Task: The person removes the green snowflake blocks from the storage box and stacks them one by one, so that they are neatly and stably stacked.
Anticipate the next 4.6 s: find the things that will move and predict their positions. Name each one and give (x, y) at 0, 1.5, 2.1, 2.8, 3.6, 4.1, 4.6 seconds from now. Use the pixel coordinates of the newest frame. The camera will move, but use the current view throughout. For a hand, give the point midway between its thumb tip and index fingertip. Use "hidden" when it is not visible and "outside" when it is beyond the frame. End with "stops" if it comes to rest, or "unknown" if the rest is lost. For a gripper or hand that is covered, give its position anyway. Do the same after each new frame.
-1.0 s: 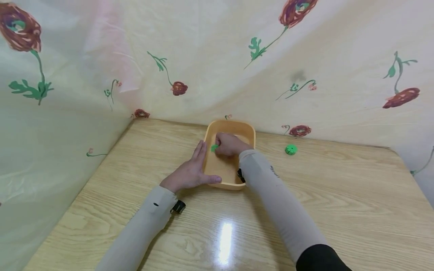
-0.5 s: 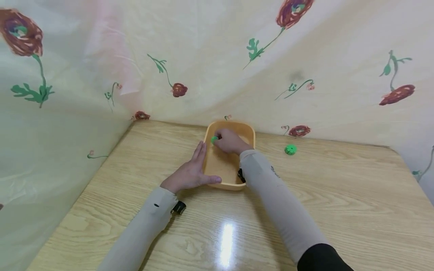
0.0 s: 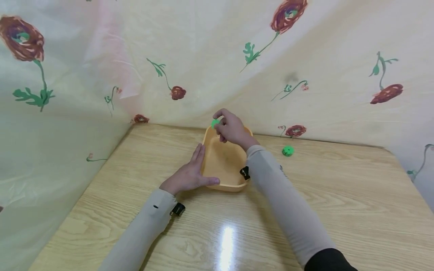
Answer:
green snowflake block: (216, 123) (253, 138) (252, 143) (287, 133) (288, 146) stops
right hand: (221, 122) (260, 139) (260, 143) (296, 136) (299, 147) stops

